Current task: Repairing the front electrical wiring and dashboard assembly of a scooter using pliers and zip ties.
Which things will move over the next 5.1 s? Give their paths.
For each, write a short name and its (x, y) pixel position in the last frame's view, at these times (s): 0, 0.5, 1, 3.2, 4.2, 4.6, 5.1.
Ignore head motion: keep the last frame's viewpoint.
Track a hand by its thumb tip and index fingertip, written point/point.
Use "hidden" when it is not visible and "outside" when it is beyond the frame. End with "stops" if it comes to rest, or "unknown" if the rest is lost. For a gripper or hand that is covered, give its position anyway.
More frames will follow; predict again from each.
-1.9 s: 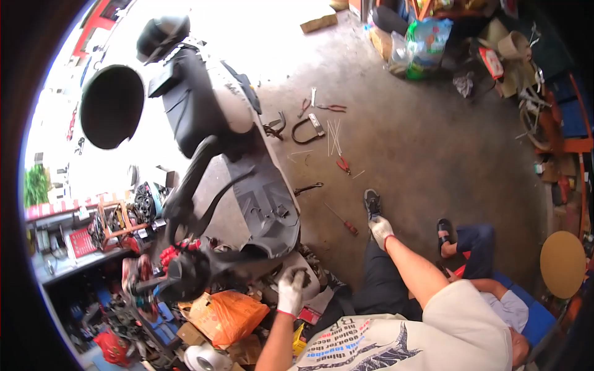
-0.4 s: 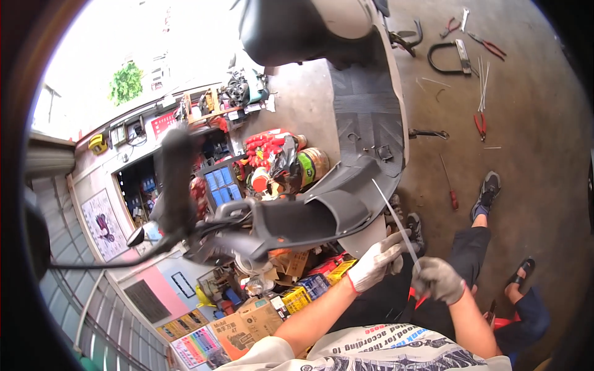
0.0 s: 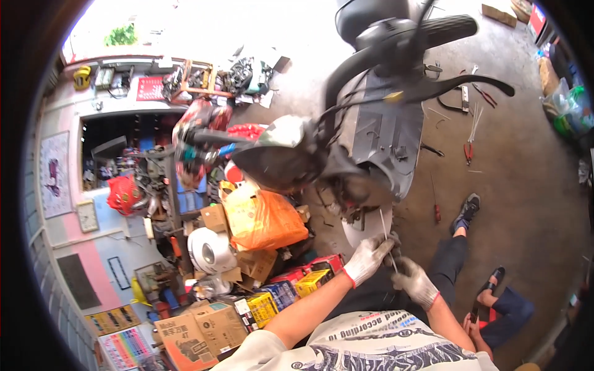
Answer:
white zip tie: (386, 237) (330, 229) (372, 219) hidden hidden hidden hidden
left hand: (391, 243)/(396, 246) (337, 240)/(346, 240) (318, 211)/(319, 199) (312, 167)/(320, 154) (310, 180)/(320, 169) (304, 181)/(308, 170) (302, 179)/(315, 172)
right hand: (394, 274)/(391, 268) (345, 265)/(346, 256) (378, 257)/(379, 242) (314, 174)/(317, 172) (327, 186)/(327, 177) (315, 186)/(313, 182) (320, 181)/(317, 180)

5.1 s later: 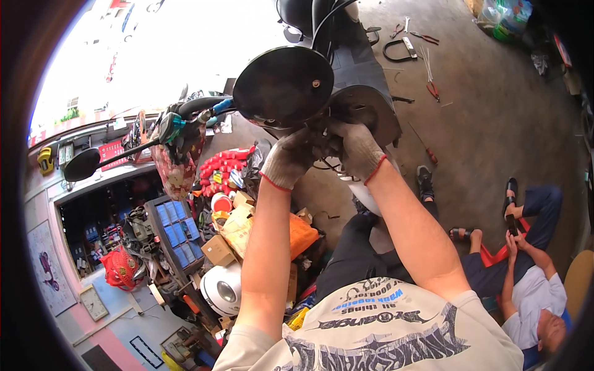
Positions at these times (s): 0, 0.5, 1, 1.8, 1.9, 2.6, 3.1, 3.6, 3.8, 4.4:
white zip tie: hidden hidden (319, 131) (321, 130) (320, 130) (323, 120) (325, 112) (318, 118) (319, 118) (315, 115)
left hand: (305, 131)/(315, 121) (308, 124)/(316, 125) (311, 124)/(320, 122) (307, 124)/(318, 119) (307, 124)/(318, 118) (322, 142)/(326, 118) (331, 125)/(335, 112) (319, 117)/(330, 110) (314, 135)/(316, 129) (327, 113)/(322, 107)
right hand: (325, 120)/(321, 122) (328, 131)/(319, 129) (324, 121)/(319, 125) (331, 124)/(322, 125) (328, 124)/(320, 126) (329, 128)/(330, 125) (337, 117)/(341, 106) (341, 133)/(341, 132) (341, 133)/(339, 130) (342, 118)/(330, 118)

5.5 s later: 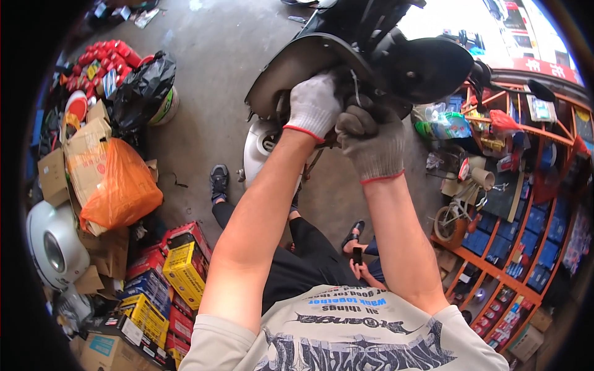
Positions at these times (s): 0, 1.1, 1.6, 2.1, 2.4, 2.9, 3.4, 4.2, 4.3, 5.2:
white zip tie: (356, 90) hidden hidden hidden hidden hidden hidden hidden hidden (361, 101)
left hand: (341, 88)/(343, 75) (320, 72)/(323, 73) (303, 90)/(335, 76) (304, 87)/(311, 72) (329, 94)/(349, 78) (304, 84)/(308, 73) (324, 72)/(310, 57) (315, 86)/(319, 85) (314, 88)/(322, 88) (354, 76)/(366, 84)
right hand: (375, 102)/(379, 104) (328, 87)/(326, 80) (336, 124)/(342, 112) (372, 113)/(369, 99) (410, 97)/(403, 88) (376, 77)/(364, 72) (396, 83)/(385, 76) (415, 97)/(408, 89) (421, 108)/(418, 100) (365, 115)/(358, 113)

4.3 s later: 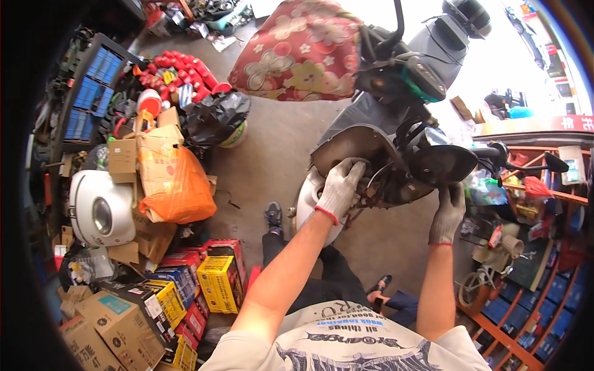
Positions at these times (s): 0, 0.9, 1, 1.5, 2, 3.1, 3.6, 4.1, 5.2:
red-handled cutting pliers: hidden hidden hidden hidden hidden (394, 184) (391, 195) (406, 259) (366, 176)
left hand: (362, 165)/(369, 164) (393, 158)/(401, 165) (392, 159)/(401, 164) (392, 164)/(397, 169) (388, 167)/(377, 162) (360, 169)/(355, 157) (350, 178)/(343, 158) (373, 156)/(368, 152) (380, 166)/(379, 156)
right hand: (443, 185)/(442, 178) (396, 189)/(392, 187) (395, 188)/(391, 185) (381, 185)/(379, 180) (354, 271)/(353, 268) (387, 191)/(388, 193) (386, 199)/(390, 202) (394, 253)/(393, 249) (361, 179)/(355, 173)

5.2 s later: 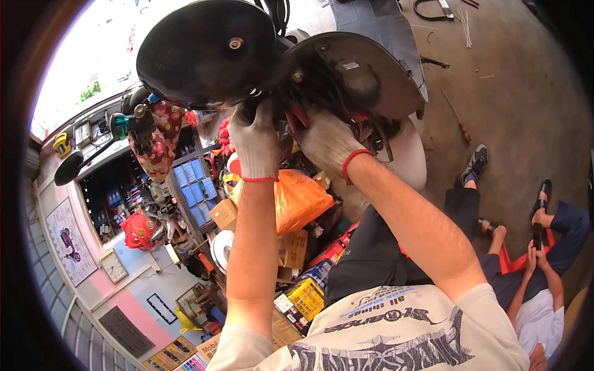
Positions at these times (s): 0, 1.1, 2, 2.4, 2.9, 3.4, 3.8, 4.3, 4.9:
red-handled cutting pliers: (298, 115) (295, 138) (473, 137) (462, 99) (332, 8) (317, 16) (319, 2) (313, 5) (475, 121)
left hand: (274, 102)/(272, 92) (259, 120)/(265, 117) (357, 173)/(353, 154) outside outside outside outside outside/(259, 2) outside
right hand: (295, 124)/(304, 117) (291, 152)/(293, 146) (470, 144)/(472, 139) (459, 98)/(464, 95) (322, 13)/(313, 6) (299, 28)/(299, 23) (308, 8)/(303, 2) (312, 18)/(309, 16) (473, 119)/(473, 124)

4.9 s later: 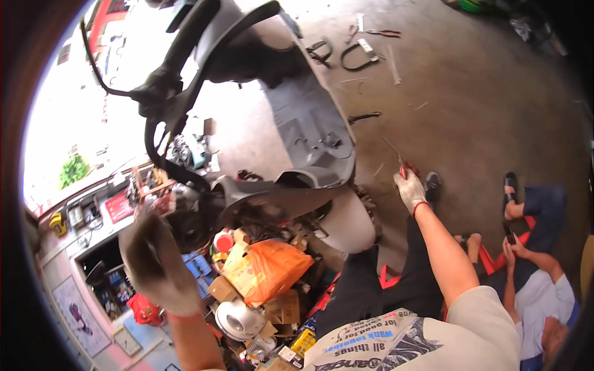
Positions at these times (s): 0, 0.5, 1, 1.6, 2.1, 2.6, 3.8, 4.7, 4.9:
red-handled cutting pliers: (403, 170) (435, 173) (411, 131) (414, 135) stops
white zip tie: hidden hidden hidden (398, 77) (396, 74) (401, 115) (202, 171) (203, 194) (201, 194)
left hand: (171, 224)/(162, 209) (259, 226)/(254, 211) (254, 185)/(243, 191) (261, 171)/(242, 182) (261, 172)/(242, 185) (258, 193)/(249, 188) (163, 197)/(160, 196) (233, 210)/(236, 209) (225, 207)/(234, 199)
right hand: (395, 174)/(400, 175) (432, 175)/(440, 175) (413, 124)/(418, 122) (406, 94)/(410, 92) (405, 92)/(407, 91) (405, 137)/(403, 132) (235, 162)/(233, 159) (244, 173)/(245, 170) (245, 175)/(247, 171)

